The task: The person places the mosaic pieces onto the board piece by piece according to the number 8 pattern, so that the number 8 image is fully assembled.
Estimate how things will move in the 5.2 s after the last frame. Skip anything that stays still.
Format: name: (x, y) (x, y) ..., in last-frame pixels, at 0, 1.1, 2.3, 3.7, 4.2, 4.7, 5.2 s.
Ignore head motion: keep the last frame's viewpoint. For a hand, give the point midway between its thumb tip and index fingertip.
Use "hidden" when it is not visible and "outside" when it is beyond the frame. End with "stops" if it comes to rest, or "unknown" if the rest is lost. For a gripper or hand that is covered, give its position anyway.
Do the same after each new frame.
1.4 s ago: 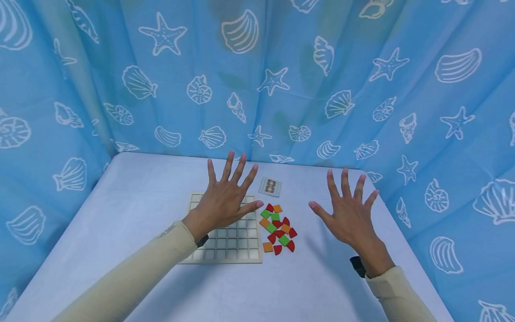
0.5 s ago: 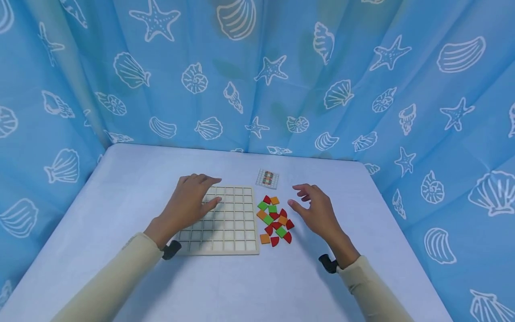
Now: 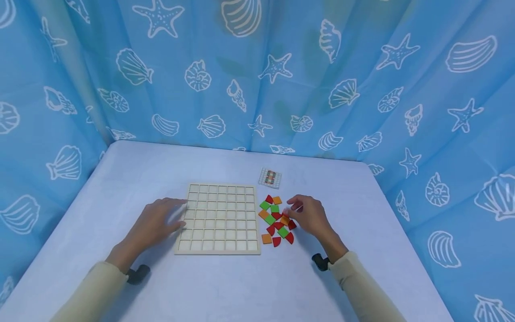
red quarter-circle tile: hidden (279, 210) (239, 198) (211, 197) stops
right hand: (288, 206) (279, 204) (243, 196) (218, 195) (241, 190) (274, 191) (281, 197)

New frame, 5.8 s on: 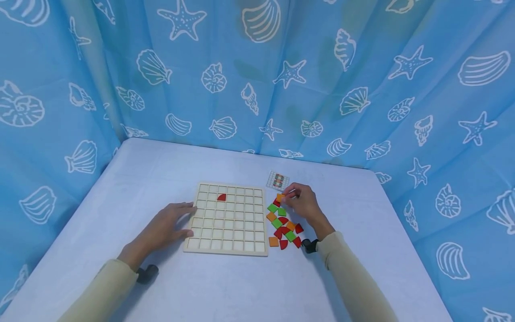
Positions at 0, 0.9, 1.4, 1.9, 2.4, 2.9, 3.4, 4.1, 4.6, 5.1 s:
orange square tile: (280, 198) (235, 195) (229, 197) stops
red quarter-circle tile: (277, 203) (277, 203) (277, 203) (277, 203) (277, 202) (276, 200) (263, 195) (240, 196) stops
right hand: (285, 195) (242, 193) (237, 195) (244, 192) (274, 193) (279, 199) (266, 194) (244, 196) (244, 196) (258, 196)

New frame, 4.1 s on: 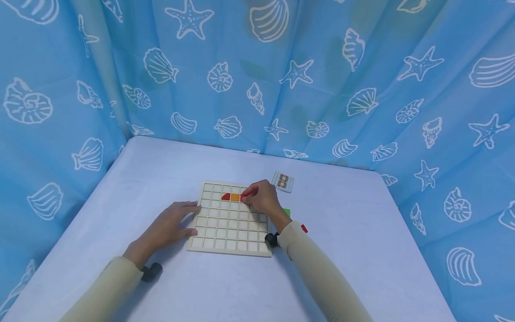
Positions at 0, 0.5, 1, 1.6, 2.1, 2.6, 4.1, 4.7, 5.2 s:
green square tile: hidden hidden hidden (276, 208) (272, 204) (242, 203) (224, 204) stops
right hand: (248, 196) (248, 196) (262, 196) (279, 206) (274, 200) (248, 200) (231, 202) (259, 197) (283, 206)

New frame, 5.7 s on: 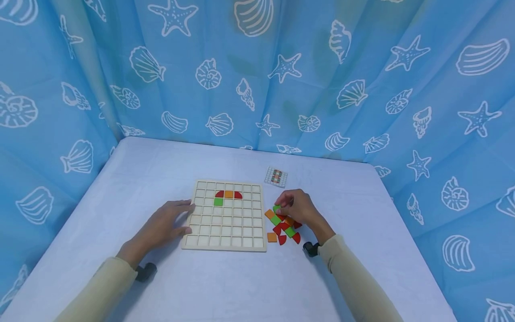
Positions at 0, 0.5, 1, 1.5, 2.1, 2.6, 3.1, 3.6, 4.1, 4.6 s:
green square tile: (277, 209) (260, 203) (239, 203) stops
red quarter-circle tile: (282, 216) (282, 216) (282, 216) (282, 216) (282, 216) (282, 216) (282, 216) (279, 213) (278, 203) (275, 195)
right hand: (279, 205) (263, 197) (244, 199) (243, 202) (268, 194) (277, 205) (283, 213) (282, 212) (279, 205) (276, 196)

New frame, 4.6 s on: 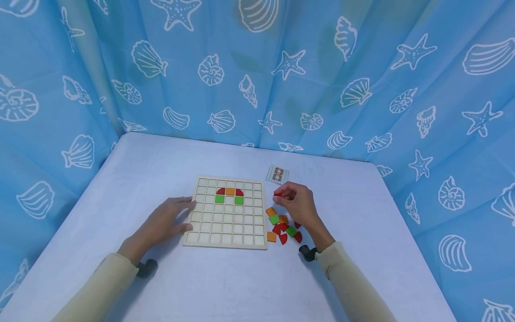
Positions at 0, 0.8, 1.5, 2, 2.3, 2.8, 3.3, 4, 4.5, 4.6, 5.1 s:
red quarter-circle tile: (277, 193) (264, 189) (255, 192) (237, 193) (224, 199) (219, 210) stops
right hand: (277, 194) (264, 189) (258, 191) (243, 192) (231, 197) (227, 207) (227, 203) (243, 201) (270, 203) (271, 204) (272, 210)

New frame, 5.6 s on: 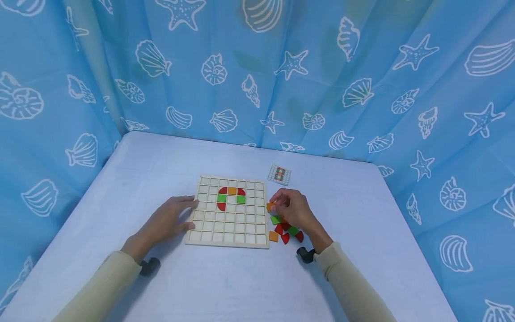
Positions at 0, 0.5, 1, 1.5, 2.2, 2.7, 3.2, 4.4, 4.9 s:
orange square tile: (271, 207) (250, 203) (235, 206) (231, 207) stops
right hand: (274, 204) (255, 200) (241, 202) (237, 204) (242, 202) (269, 202) (287, 209) (299, 219) (304, 220)

